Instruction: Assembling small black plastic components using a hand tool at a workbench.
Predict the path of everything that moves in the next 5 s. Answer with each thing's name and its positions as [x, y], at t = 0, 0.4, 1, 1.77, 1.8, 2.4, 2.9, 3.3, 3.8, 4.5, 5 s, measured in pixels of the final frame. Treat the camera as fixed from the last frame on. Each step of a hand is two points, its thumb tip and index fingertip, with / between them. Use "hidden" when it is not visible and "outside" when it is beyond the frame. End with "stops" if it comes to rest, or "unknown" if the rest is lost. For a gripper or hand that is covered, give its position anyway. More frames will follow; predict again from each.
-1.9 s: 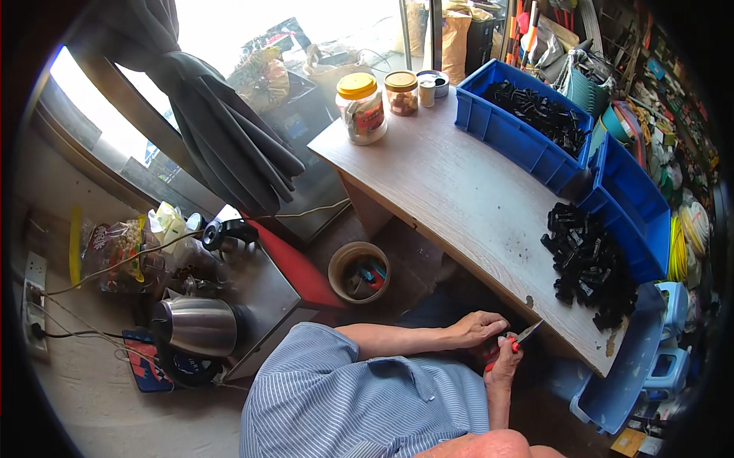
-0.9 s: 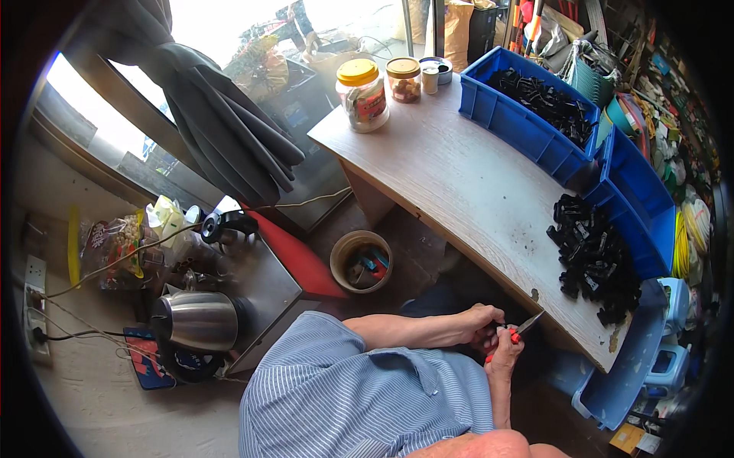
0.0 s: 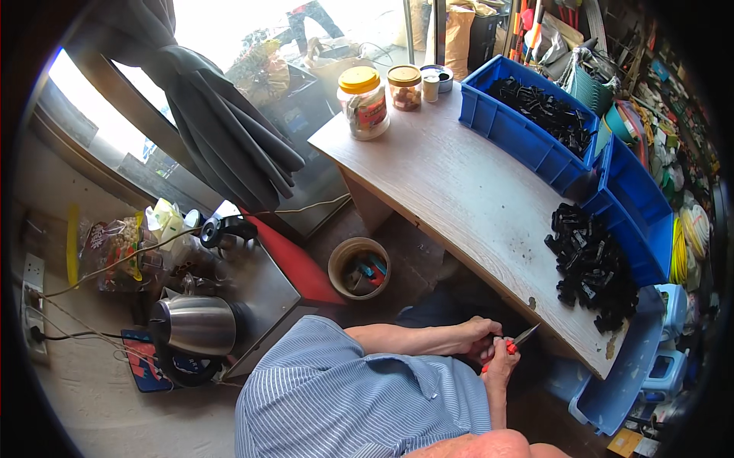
red-handled pliers: [512, 346] [522, 344] [519, 342] [513, 330] [513, 329] [505, 326] [507, 325] [503, 323] [499, 325] [503, 330] [506, 329]
left hand: [498, 331]/[497, 339] [495, 332]/[504, 330] [488, 350]/[500, 333] [513, 297]/[514, 289] [515, 295]/[516, 288] [521, 294]/[521, 287] [523, 297]/[521, 291] [521, 301]/[520, 293] [518, 301]/[519, 292] [526, 305]/[526, 295] [526, 304]/[526, 296]
right hand: [498, 337]/[497, 346] [509, 335]/[509, 339] [507, 334]/[507, 334] [499, 326]/[499, 324] [500, 324]/[500, 322] [496, 320]/[496, 312] [496, 317]/[492, 315] [493, 317]/[487, 315] [491, 315]/[484, 313] [498, 323]/[486, 325] [500, 325]/[488, 329]

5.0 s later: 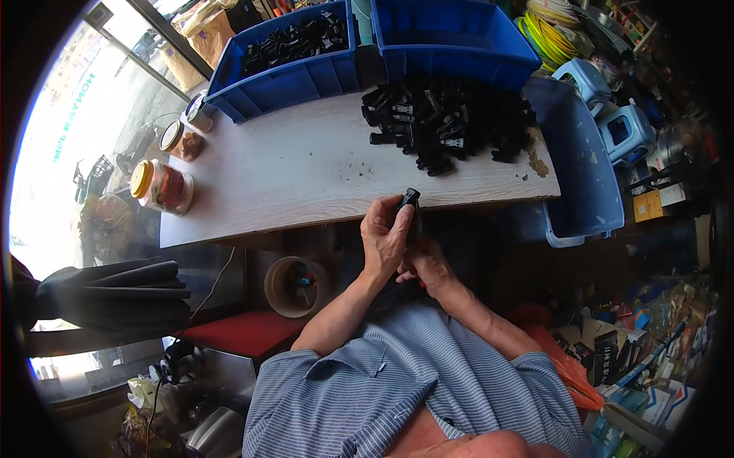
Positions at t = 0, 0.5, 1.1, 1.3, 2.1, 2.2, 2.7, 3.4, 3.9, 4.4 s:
red-handled pliers: [415, 240] [438, 240] [457, 249] [457, 251] hidden hidden hidden [362, 143] [364, 128] [360, 129]
small black plastic clip: [409, 199] [407, 191] [420, 197] [436, 185] hidden hidden hidden hidden hidden hidden
left hand: [407, 207]/[403, 200] [393, 193]/[400, 194] [401, 192]/[419, 202] [418, 176]/[435, 186] [459, 235]/[447, 207] [458, 235]/[442, 208] [427, 205]/[418, 190] [340, 53]/[321, 16] [347, 54]/[345, 20] [339, 50]/[341, 20]
right hand: [403, 244]/[400, 254] [425, 250]/[420, 248] [444, 255]/[443, 257] [445, 256]/[444, 260] [439, 254]/[440, 266] [438, 254]/[436, 263] [409, 240]/[407, 238] [352, 159]/[356, 166] [351, 143]/[353, 146] [349, 143]/[352, 147]

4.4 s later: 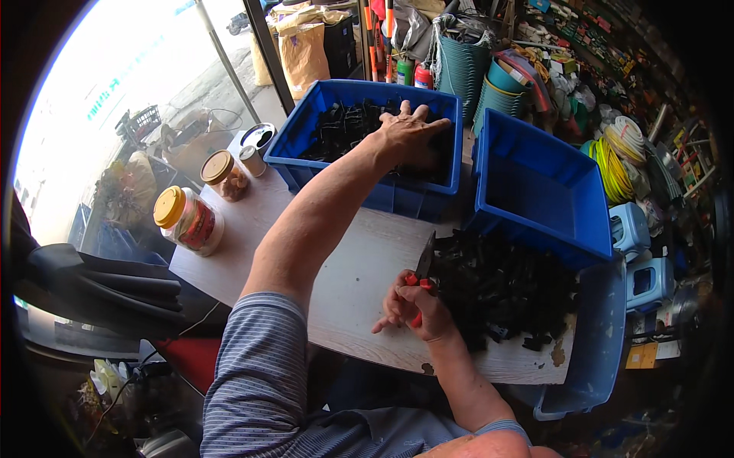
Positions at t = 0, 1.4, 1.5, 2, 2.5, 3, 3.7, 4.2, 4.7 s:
handful of black plastic parts: hidden hidden hidden hidden [421, 121] [417, 94] [313, 126] [331, 226] [326, 227]
left hand: [431, 158]/[446, 121] [431, 162]/[434, 132] [429, 161]/[433, 130] [424, 151]/[426, 126] [418, 137]/[427, 120] [412, 108]/[413, 85] [323, 136]/[314, 100] [335, 237]/[328, 196] [327, 268]/[324, 226]

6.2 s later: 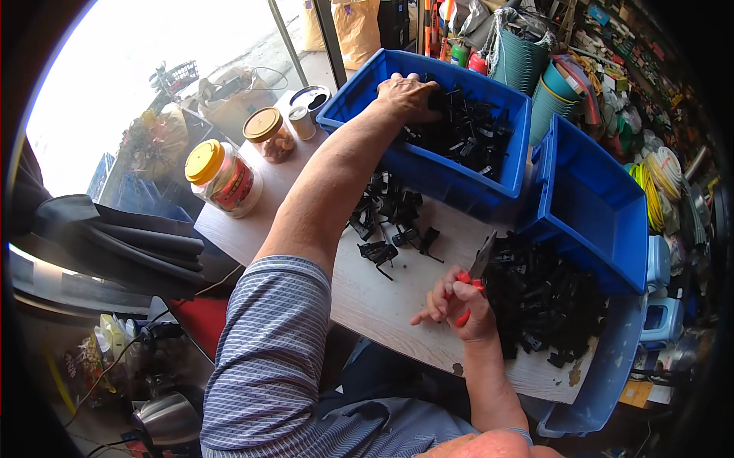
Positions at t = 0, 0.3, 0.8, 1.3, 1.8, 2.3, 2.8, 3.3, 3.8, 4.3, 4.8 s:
red-handled pliers: [471, 278] [476, 276] [480, 273] [480, 273] [473, 279] [472, 277] [479, 273] [481, 272] [476, 275] [469, 273] [457, 319]
handful of black plastic parts: hidden hidden hidden [449, 103] [436, 83] [372, 69] [343, 162] [352, 184] stops
small black plastic clip: [377, 253] [377, 253] [377, 253] [377, 253] [377, 253] [377, 253] [377, 253] [377, 253] [385, 253] [400, 275] [413, 332]
left hand: [436, 117]/[437, 87] [437, 118]/[439, 90] [442, 117]/[443, 90] [441, 116]/[447, 92] [435, 93]/[435, 71] [388, 78]/[378, 58] [358, 173]/[340, 145] [357, 209]/[342, 187] [392, 266]/[389, 248] [403, 272]/[405, 268] [416, 308]/[418, 327]
right hand: [465, 281]/[454, 286] [462, 283]/[453, 288] [464, 281]/[455, 285] [465, 279]/[456, 286] [463, 280]/[453, 286] [461, 280]/[454, 287] [464, 278]/[456, 284] [467, 276]/[458, 282] [465, 277]/[458, 281] [447, 280]/[442, 268] [435, 324]/[436, 313]

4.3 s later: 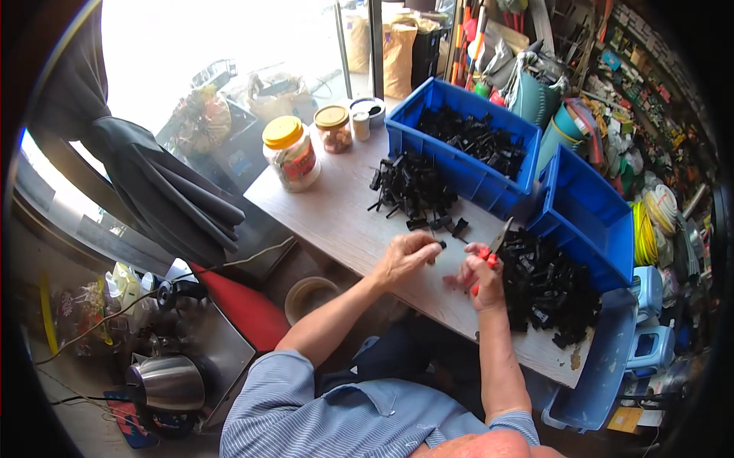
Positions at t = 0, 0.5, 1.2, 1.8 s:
red-handled pliers: [490, 254] [480, 290] [476, 310] [461, 330]
small black plastic clip: [438, 246] [446, 293] [455, 311] hidden
left hand: [438, 248]/[438, 248] [447, 279]/[447, 296] [449, 307]/[457, 307] [440, 321]/[440, 326]
right hand: [473, 258]/[468, 250] [462, 294]/[462, 285] [460, 316]/[460, 312] [442, 331]/[445, 339]

